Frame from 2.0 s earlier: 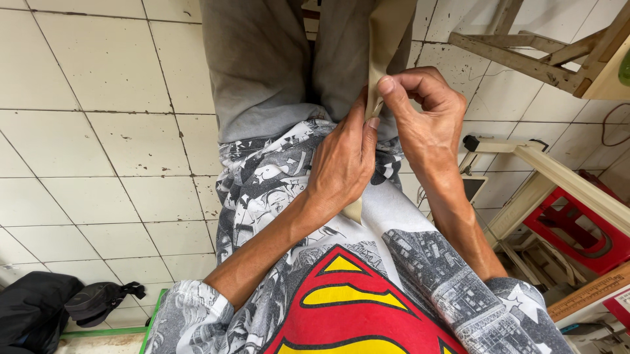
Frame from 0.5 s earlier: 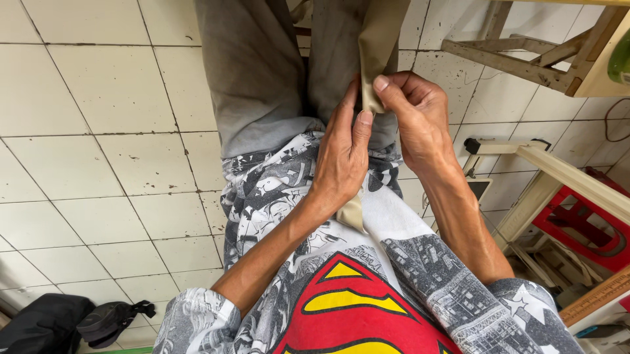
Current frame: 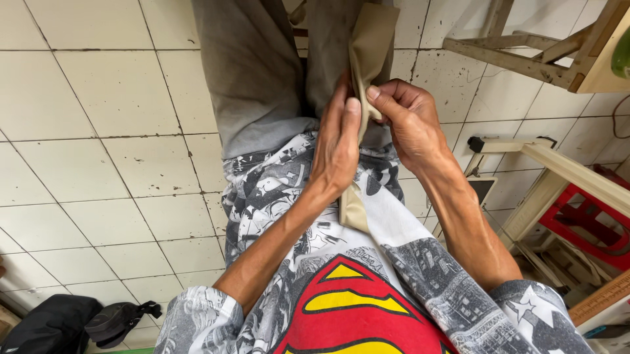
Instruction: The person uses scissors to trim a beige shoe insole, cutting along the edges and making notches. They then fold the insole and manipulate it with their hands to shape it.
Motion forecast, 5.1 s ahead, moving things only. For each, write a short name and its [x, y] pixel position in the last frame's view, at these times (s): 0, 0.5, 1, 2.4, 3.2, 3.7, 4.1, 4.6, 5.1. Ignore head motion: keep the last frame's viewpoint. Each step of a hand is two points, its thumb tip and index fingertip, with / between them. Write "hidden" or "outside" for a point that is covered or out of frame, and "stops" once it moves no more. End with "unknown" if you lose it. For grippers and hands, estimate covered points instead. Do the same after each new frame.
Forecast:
beige shoe insole: [362, 113] [341, 141] [302, 182] [307, 159] [287, 152] [294, 148] [287, 145] [255, 138] [204, 120]
left hand: [355, 98]/[347, 67] [318, 151]/[319, 94] [276, 217]/[263, 114] [315, 180]/[291, 90] [241, 97]/[284, 71] [252, 88]/[315, 85] [233, 90]/[297, 79] [159, 111]/[209, 82] [56, 111]/[108, 35]
right hand: [368, 94]/[368, 98] [338, 124]/[346, 106] [314, 155]/[322, 155] [306, 124]/[309, 136] [281, 136]/[292, 126] [285, 107]/[305, 124] [290, 138]/[298, 143] [347, 98]/[344, 91] [348, 150]/[318, 131]

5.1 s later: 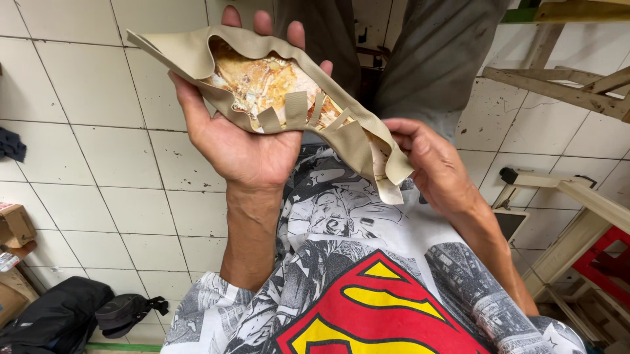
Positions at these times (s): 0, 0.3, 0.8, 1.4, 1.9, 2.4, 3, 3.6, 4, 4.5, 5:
beige shoe insole: [290, 98] [292, 101] [295, 103] [311, 73] [286, 106] [319, 132] [279, 96] [342, 110] [426, 146] [451, 107] [469, 93]
left hand: [179, 73]/[229, 16] [179, 83]/[236, 21] [185, 89]/[230, 35] [334, 115]/[320, 89] [308, 142]/[299, 102] [319, 149]/[327, 112] [282, 111]/[280, 87] [346, 117]/[357, 105] [410, 224]/[405, 159] [468, 161]/[441, 125] [485, 107]/[471, 113]
right hand: [416, 139]/[381, 126] [378, 147]/[378, 113] [392, 107]/[391, 109] [365, 127]/[364, 122] [385, 200]/[363, 164] [485, 122]/[483, 104] outside [352, 156]/[418, 39] [419, 175]/[472, 67] [443, 146]/[479, 43] [441, 118]/[484, 53]

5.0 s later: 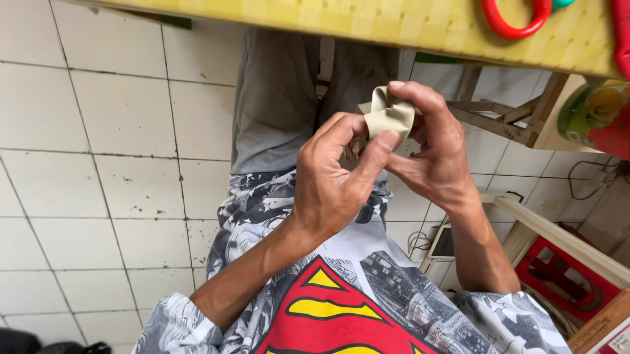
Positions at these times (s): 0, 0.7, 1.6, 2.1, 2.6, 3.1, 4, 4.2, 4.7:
beige shoe insole: [384, 123] [405, 126] [406, 120] [403, 122] [402, 124] [393, 132] [388, 138] stops
left hand: [390, 135]/[384, 140] [419, 135]/[410, 140] [413, 120]/[405, 134] [404, 130]/[396, 138] [400, 131]/[403, 136] [400, 141]/[402, 128] [397, 128]/[391, 137] [396, 131]/[387, 144] [387, 131]/[383, 143]
right hand: [369, 143]/[395, 91] [410, 160]/[425, 94] [388, 155]/[418, 98] [387, 152]/[415, 97] [381, 158]/[414, 102] [378, 163]/[409, 108] [369, 168]/[400, 111] [374, 170]/[404, 115] [362, 173]/[403, 119]

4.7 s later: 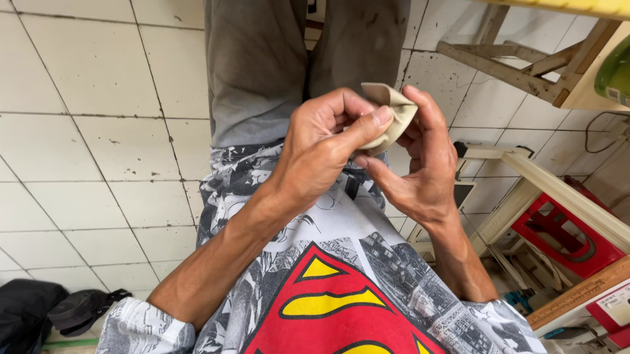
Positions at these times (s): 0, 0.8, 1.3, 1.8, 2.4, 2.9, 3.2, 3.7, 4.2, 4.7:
beige shoe insole: [386, 120] [346, 168] [382, 156] [384, 140] [374, 139] [378, 132] [378, 126] [349, 110] stops
left hand: [386, 114]/[381, 127] [331, 122]/[361, 105] [377, 98]/[386, 107] [368, 62]/[392, 83] [352, 85]/[382, 98] [359, 59]/[379, 76] [350, 53]/[375, 60] [338, 140]/[353, 121] [354, 140]/[362, 113] [346, 136]/[355, 115]
right hand: [356, 159]/[409, 92] [323, 178]/[378, 140] [391, 192]/[412, 149] [405, 165]/[400, 146] [388, 161]/[392, 161] [387, 156]/[384, 133] [391, 158]/[388, 142] [381, 166]/[385, 159] [383, 158]/[388, 159] [379, 157]/[376, 158]

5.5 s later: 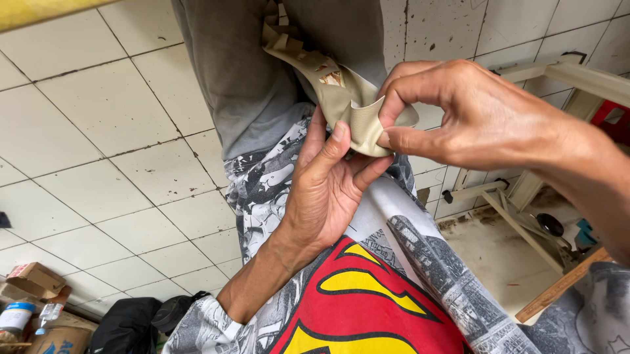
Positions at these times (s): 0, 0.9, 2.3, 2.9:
left hand: [344, 128]/[343, 92] [336, 128]/[342, 96] [331, 132]/[339, 94] [333, 135]/[337, 98]
right hand: [380, 138]/[387, 139] [371, 142]/[372, 134] [360, 136]/[369, 140] [368, 146]/[372, 130]

